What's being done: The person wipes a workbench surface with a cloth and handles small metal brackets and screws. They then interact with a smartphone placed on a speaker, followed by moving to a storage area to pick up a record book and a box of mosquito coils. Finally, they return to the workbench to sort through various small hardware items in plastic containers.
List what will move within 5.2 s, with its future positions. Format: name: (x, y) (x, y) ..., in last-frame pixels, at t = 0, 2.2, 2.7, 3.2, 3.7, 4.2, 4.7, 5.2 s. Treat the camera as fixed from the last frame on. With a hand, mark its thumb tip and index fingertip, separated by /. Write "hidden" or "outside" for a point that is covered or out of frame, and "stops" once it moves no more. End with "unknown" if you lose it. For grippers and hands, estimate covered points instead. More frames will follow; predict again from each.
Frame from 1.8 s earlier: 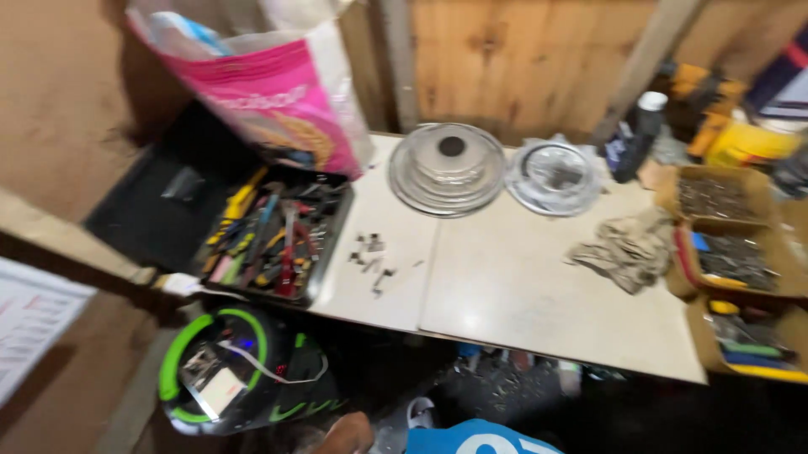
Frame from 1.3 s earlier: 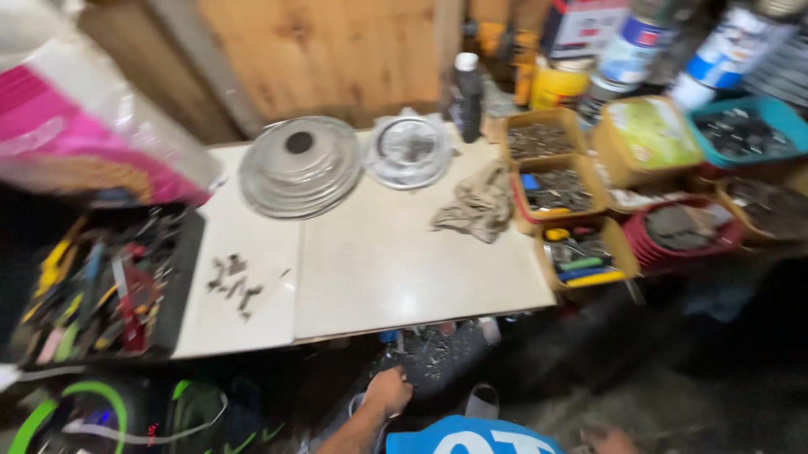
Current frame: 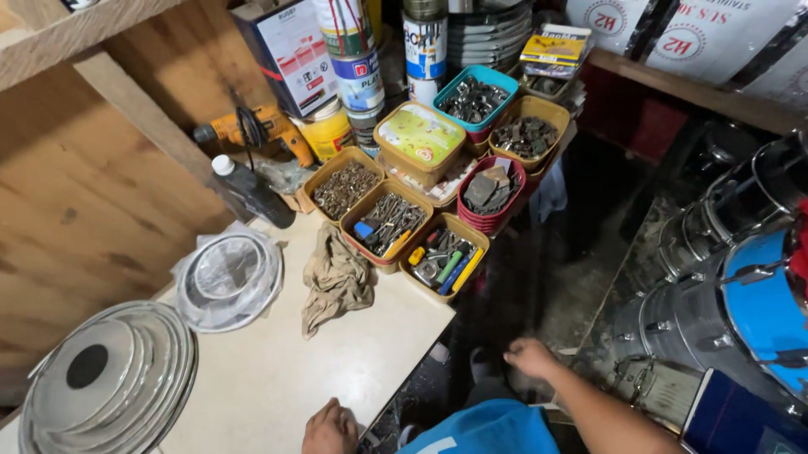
yellow BaoMa mosquito coil box stacked with a blue box: (554, 48) (554, 48) (559, 42) (618, 5) (643, 5) (647, 15) stops
bunch of round metal hardware parts: hidden hidden (536, 101) (536, 101) (539, 88) (551, 70) (545, 61) (554, 55)
right hand: (503, 354)/(508, 347) (579, 65)/(586, 71) (565, 29)/(568, 40) (631, 6)/outside (660, 1)/outside (664, 11)/(657, 6) stops

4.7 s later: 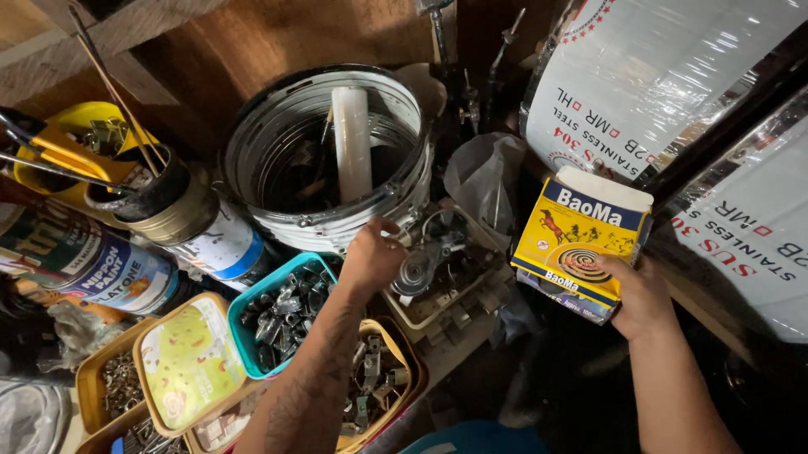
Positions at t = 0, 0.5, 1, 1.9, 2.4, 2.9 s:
yellow BaoMa mosquito coil box stacked with a blue box: (581, 242) (583, 245) (580, 247) (481, 251) (450, 253) (438, 255)
bunch of round metal hardware parts: (415, 269) (427, 265) (430, 268) (405, 292) hidden hidden
left hand: (395, 247)/(397, 235) (419, 265)/(411, 252) (446, 311)/(449, 296) (408, 372)/(406, 365) (388, 379)/(382, 373) (402, 372)/(391, 351)
right hand: (596, 259)/(597, 238) (598, 264)/(599, 243) (596, 261)/(597, 240) (494, 269)/(499, 245) (461, 286)/(458, 277) (451, 284)/(452, 283)

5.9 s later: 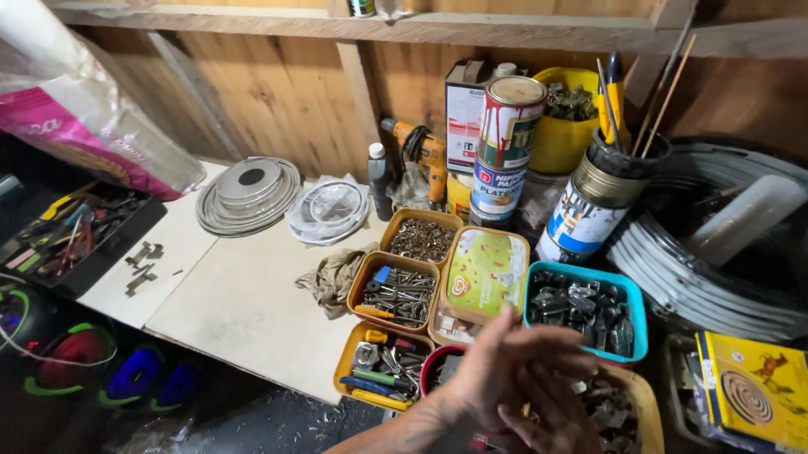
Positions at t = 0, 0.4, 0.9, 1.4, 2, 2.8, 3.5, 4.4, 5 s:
left hand: (510, 302)/(581, 338) (392, 271)/(440, 313) (401, 269)/(429, 323) (533, 414)/(566, 356) (530, 391)/(574, 376) (536, 451)/(566, 404) (493, 433)/(538, 424) (539, 449)/(532, 408) (481, 404)/(483, 378)
right hand: (495, 440)/(499, 401) (546, 386)/(548, 354) (562, 397)/(566, 370) (569, 377)/(563, 369) (573, 392)/(579, 383) (706, 393)/(668, 380) (631, 347)/(600, 327) (588, 363)/(566, 316) (593, 398)/(599, 365)

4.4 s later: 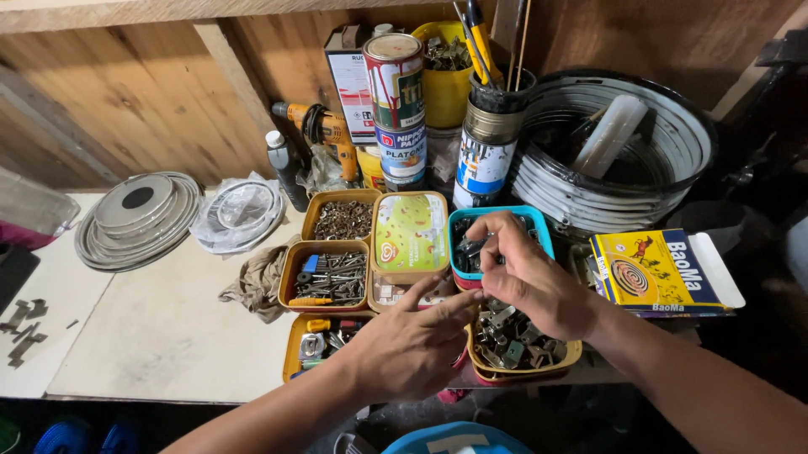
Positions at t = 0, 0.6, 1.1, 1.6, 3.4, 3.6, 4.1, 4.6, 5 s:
left hand: (469, 367)/(461, 337) (423, 352)/(420, 328) (403, 347)/(390, 331) (415, 339)/(410, 335) (449, 365)/(418, 330) (451, 365)/(421, 330) (454, 361)/(423, 327) (390, 347)/(372, 331) (328, 338)/(313, 322)
right hand: (488, 276)/(469, 244) (519, 318)/(518, 289) (554, 312)/(531, 311) (527, 341)/(524, 336) (514, 337)/(495, 325) (500, 376)/(497, 328) (502, 374)/(498, 326) stops

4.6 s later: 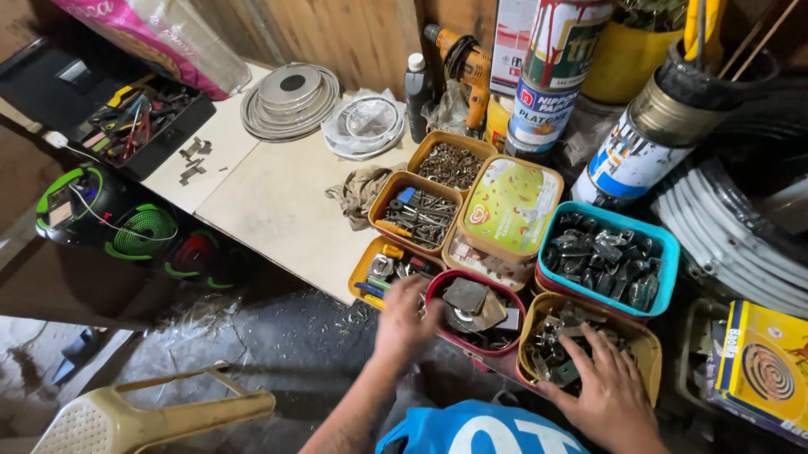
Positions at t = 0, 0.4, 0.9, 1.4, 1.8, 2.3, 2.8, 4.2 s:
stubby yellow-handled screwdriver: (394, 251) (394, 251) (386, 256) (395, 280) (398, 299) (409, 311) (398, 301) (379, 248)
left hand: (440, 302)/(430, 280) (390, 267)/(384, 247) (389, 261)/(386, 253) (388, 285)/(392, 277) (393, 305)/(398, 290) (399, 321)/(408, 304) (390, 310)/(397, 296) (437, 286)/(445, 263)
right hand: (541, 382)/(562, 335) (545, 382)/(564, 335) (569, 359)/(588, 339) (441, 308)/(446, 293) (432, 317)/(432, 317) (451, 328)/(446, 334) (541, 332)/(545, 315) (582, 283)/(579, 263)

